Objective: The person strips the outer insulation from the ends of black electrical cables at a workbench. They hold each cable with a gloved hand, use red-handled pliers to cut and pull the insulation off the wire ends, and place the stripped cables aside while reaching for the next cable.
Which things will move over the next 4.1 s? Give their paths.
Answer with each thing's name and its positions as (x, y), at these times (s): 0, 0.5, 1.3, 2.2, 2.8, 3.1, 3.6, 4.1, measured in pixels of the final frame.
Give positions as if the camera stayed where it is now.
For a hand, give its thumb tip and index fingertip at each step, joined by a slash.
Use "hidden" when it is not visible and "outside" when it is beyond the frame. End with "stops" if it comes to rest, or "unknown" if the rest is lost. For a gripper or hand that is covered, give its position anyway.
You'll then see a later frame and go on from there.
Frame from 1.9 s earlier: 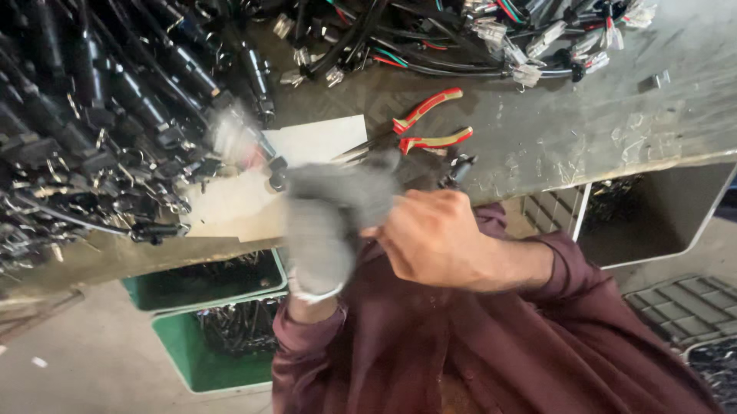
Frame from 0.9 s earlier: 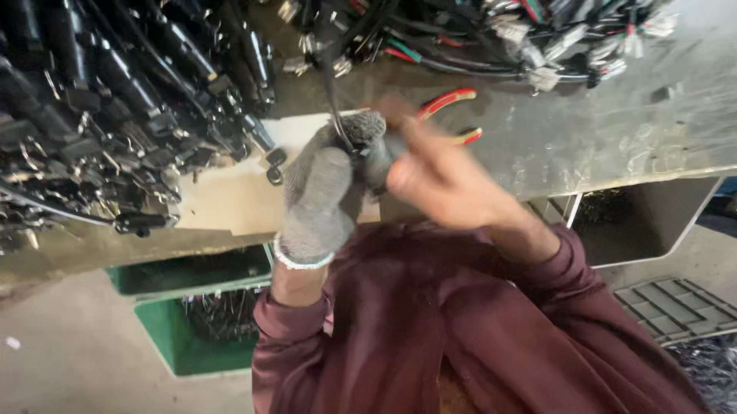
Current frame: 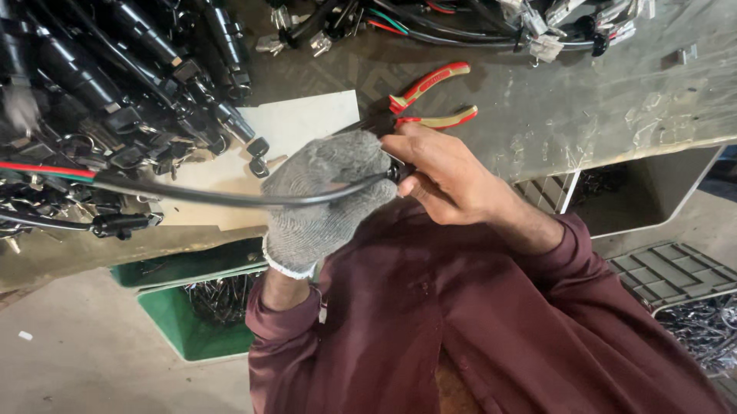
red-handled needle-nose pliers: (408, 112) (408, 112) (408, 112) (401, 151) (405, 159) (399, 161) (416, 168) (400, 174)
black cable with key switch: (317, 198) (313, 178) (355, 84) (384, 125) (392, 131) (382, 126) (424, 113) (400, 115)
left hand: (389, 188)/(371, 159) (392, 183)/(383, 133) (375, 173)/(371, 136) (339, 196)/(334, 130) (388, 235)/(362, 155) (387, 195)/(326, 146) (377, 177)/(349, 150) (363, 177)/(337, 142)
right hand: (396, 186)/(385, 143) (393, 176)/(375, 170) (392, 158)/(392, 118) (404, 147)/(386, 115) (393, 155)/(394, 129) (389, 165)/(399, 133) (408, 176)/(421, 148) (392, 179)/(399, 150)

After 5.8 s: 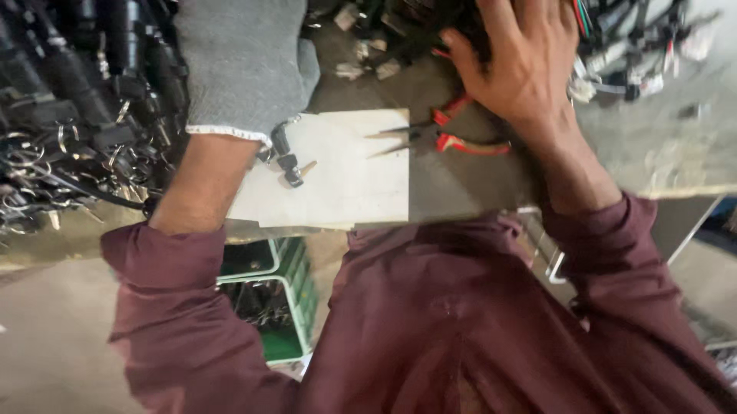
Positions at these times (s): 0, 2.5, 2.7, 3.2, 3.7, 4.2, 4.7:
black cable with key switch: hidden hidden hidden (611, 79) (390, 193) (504, 251) (432, 151)
left hand: (296, 44)/(281, 10) (373, 171)/(375, 138) (378, 170)/(376, 138) (461, 183)/(455, 148) (324, 173)/(360, 153) (551, 240)/(533, 173) (433, 168)/(442, 159)
right hand: (464, 46)/outside outside outside (604, 116)/(553, 118) (419, 217)/(416, 187) (525, 245)/(506, 227) (684, 69)/(634, 47)

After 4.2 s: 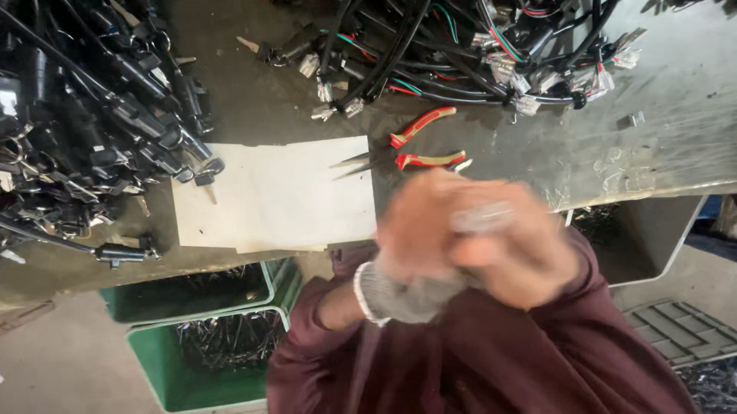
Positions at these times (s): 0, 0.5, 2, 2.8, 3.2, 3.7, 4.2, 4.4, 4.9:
red-handled needle-nose pliers: (402, 151) (402, 151) (402, 151) (402, 151) (420, 149) (398, 195) (398, 194) (402, 186) (403, 202)
black cable with key switch: (461, 259) (395, 173) (321, 169) (324, 142) (326, 137) (388, 161) (388, 162) (384, 164) (380, 164)
left hand: (509, 247)/(481, 186) (396, 188)/(406, 179) (399, 216)/(398, 173) (356, 191)/(357, 153) (355, 198)/(362, 187) (338, 229)/(344, 194) (316, 219)/(314, 180) (385, 241)/(351, 179) (378, 222)/(324, 189)
right hand: (466, 250)/(461, 236) (581, 88)/(543, 72) (395, 206)/(378, 207) (370, 225)/(387, 160) (405, 180)/(432, 138) (399, 191)/(382, 160) (399, 197)/(396, 175) (394, 201)/(396, 173) (393, 210)/(409, 189)

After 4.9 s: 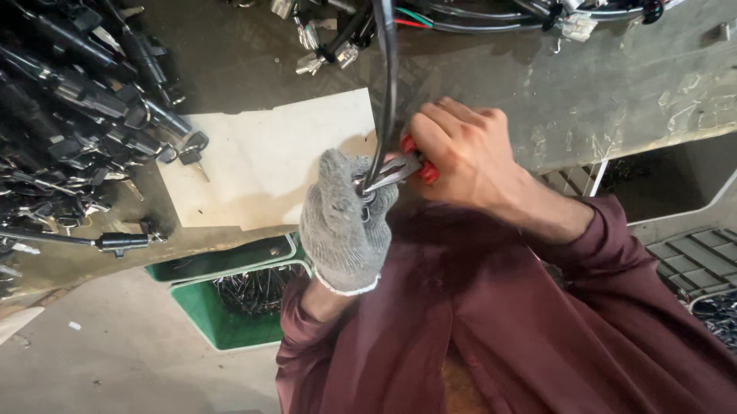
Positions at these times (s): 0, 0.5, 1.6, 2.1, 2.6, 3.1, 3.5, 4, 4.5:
red-handled needle-nose pliers: (417, 161) (409, 169) (420, 97) stops
black cable with key switch: hidden hidden hidden (445, 74) (347, 309) (340, 194) (550, 247) (323, 112) (331, 182)
left hand: (390, 182)/(326, 153) (362, 170)/(326, 146) (197, 178)/(108, 157) (458, 186)/(439, 125) (362, 167)/(378, 149) (347, 184)/(373, 173) (498, 263)/(503, 250) (351, 174)/(367, 142) (375, 180)/(361, 157)
right hand: (407, 164)/(424, 140) (393, 190)/(410, 149) unknown

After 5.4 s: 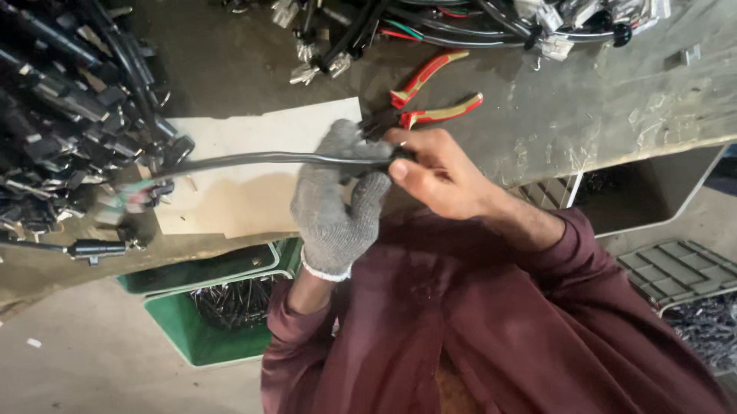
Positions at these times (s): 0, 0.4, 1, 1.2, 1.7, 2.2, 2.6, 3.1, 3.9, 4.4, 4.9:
red-handled needle-nose pliers: (408, 108) (408, 108) (408, 108) (408, 108) (446, 142) (402, 159) (400, 166) (411, 174) (402, 177) (413, 115) (413, 115)
black cable with key switch: (317, 159) (311, 156) (338, 115) (278, 118) (377, 119) (398, 130) (373, 137) (395, 122) (429, 154) (97, 151) hidden
left hand: (381, 172)/(360, 142) (384, 190)/(390, 151) (373, 173)/(371, 154) (329, 166)/(338, 143) (362, 195)/(358, 157) (358, 206)/(334, 138) (392, 201)/(329, 153) (365, 180)/(329, 157) (408, 216)/(371, 159) (175, 186)/(76, 170) (412, 156)/(378, 102)
right hand: (395, 172)/(386, 167) (386, 179)/(385, 181) (391, 181)/(384, 143) (366, 204)/(375, 117) (418, 164)/(409, 142) (364, 160)/(396, 131) (392, 172)/(397, 137) (406, 183)/(413, 156) (383, 183)/(387, 153) (435, 76)/(456, 44) outside

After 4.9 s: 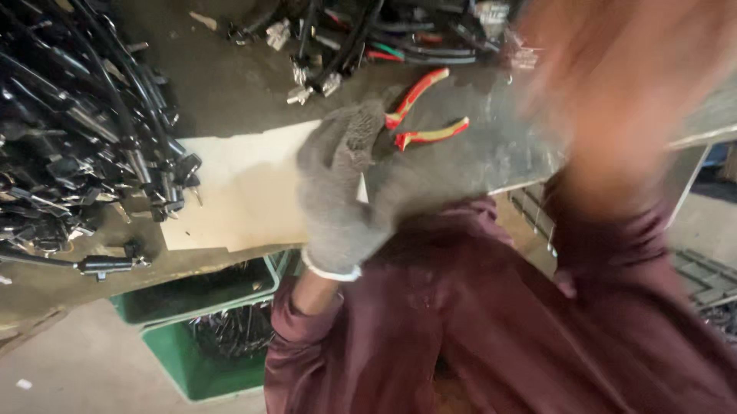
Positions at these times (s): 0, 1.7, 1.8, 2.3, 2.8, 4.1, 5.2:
red-handled needle-nose pliers: (401, 130) (401, 130) (401, 130) (401, 130) (401, 130) (401, 130) (425, 192)
black cable with key switch: hidden hidden (335, 142) (320, 201) (304, 173) (306, 129) (322, 143)
left hand: (402, 168)/(368, 119) (362, 187)/(364, 198) (328, 186)/(346, 186) (372, 194)/(353, 180) (371, 192)/(350, 164) (336, 178)/(341, 146) (348, 211)/(349, 161)
right hand: outside (557, 61)/(536, 56) (432, 106)/(425, 102) (392, 186)/(378, 150) (393, 192)/(374, 159) (375, 221)/(371, 135) (392, 226)/(400, 186)

